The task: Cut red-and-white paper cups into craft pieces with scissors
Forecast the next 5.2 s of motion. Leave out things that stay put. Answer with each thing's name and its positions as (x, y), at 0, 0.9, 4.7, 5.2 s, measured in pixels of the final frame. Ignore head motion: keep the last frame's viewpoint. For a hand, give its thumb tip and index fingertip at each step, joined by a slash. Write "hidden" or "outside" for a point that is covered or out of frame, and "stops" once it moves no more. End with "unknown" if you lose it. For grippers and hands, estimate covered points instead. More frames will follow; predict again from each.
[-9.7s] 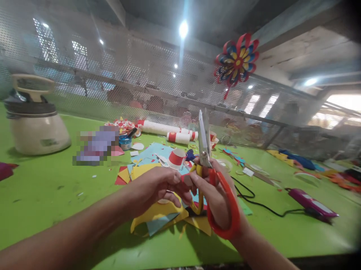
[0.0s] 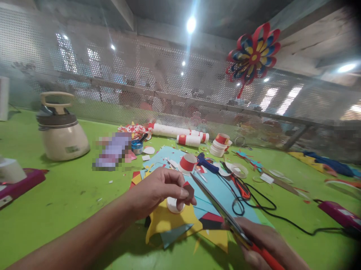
large scissors with red and yellow handles: (232, 225) (213, 178) hidden hidden
small red-and-white paper cutout: (188, 192) (197, 198) (194, 189) (195, 189)
left hand: (190, 194)/(186, 195) (196, 205)/(196, 205) (193, 194)/(190, 202) (193, 193)/(190, 203)
right hand: (243, 256)/(220, 223) (199, 193)/(199, 181) unknown

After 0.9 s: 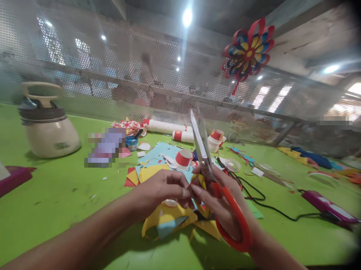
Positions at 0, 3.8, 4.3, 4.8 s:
large scissors with red and yellow handles: (208, 171) hidden hidden (231, 218)
small red-and-white paper cutout: (192, 191) (190, 182) stops
left hand: (191, 197)/(191, 197) (188, 187)/(186, 195) (189, 186)/(185, 195) (188, 184)/(185, 196)

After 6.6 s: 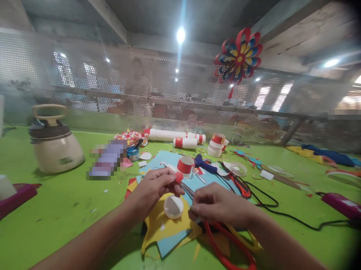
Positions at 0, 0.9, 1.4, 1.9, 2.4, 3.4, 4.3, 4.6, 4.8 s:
small red-and-white paper cutout: (179, 178) (183, 184) (188, 191) (189, 190) (188, 190) (187, 188) (187, 184) (187, 190) (185, 187)
dark red paper disc: (193, 215) (190, 242) stops
left hand: (177, 176)/(178, 184) (187, 192)/(184, 193) (187, 203)/(189, 195) (187, 196)/(186, 191) (187, 190)/(184, 192) (181, 190)/(187, 189) (186, 195)/(186, 187) (186, 198)/(190, 193) (188, 193)/(190, 197)
right hand: (193, 210)/(194, 221) (196, 182)/(199, 193) (192, 189)/(196, 199) (193, 189)/(195, 196) (194, 183)/(199, 198) (191, 190)/(193, 196) (190, 190)/(191, 195) (187, 193)/(189, 197) (187, 191)/(185, 195)

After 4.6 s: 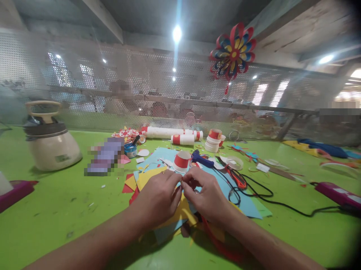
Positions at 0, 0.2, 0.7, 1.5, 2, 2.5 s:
large scissors with red and yellow handles: (205, 221) (205, 221) (205, 221) (205, 221) (205, 221) (199, 196)
small red-and-white paper cutout: (182, 181) (180, 178) (181, 181) (183, 177) (177, 177) (170, 163)
left hand: (182, 188)/(186, 184) (184, 183)/(185, 188) (182, 173)/(183, 181) (172, 171)/(180, 179) (180, 173)/(177, 179) (171, 161)/(170, 169)
right hand: (183, 183)/(184, 187) (182, 181)/(180, 185) (184, 175)/(186, 184) (185, 174)/(190, 180) (189, 172)/(191, 181) (229, 227)/(206, 202)

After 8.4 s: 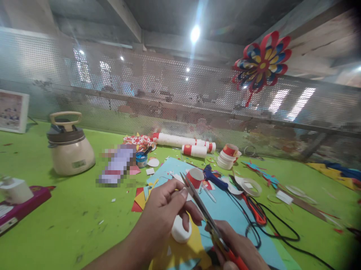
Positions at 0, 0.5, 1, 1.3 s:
large scissors with red and yellow handles: hidden (213, 218) (215, 212) (219, 210)
left hand: (191, 189)/(189, 203) (189, 187)/(189, 200) (190, 189)/(191, 190) (191, 191)/(191, 193)

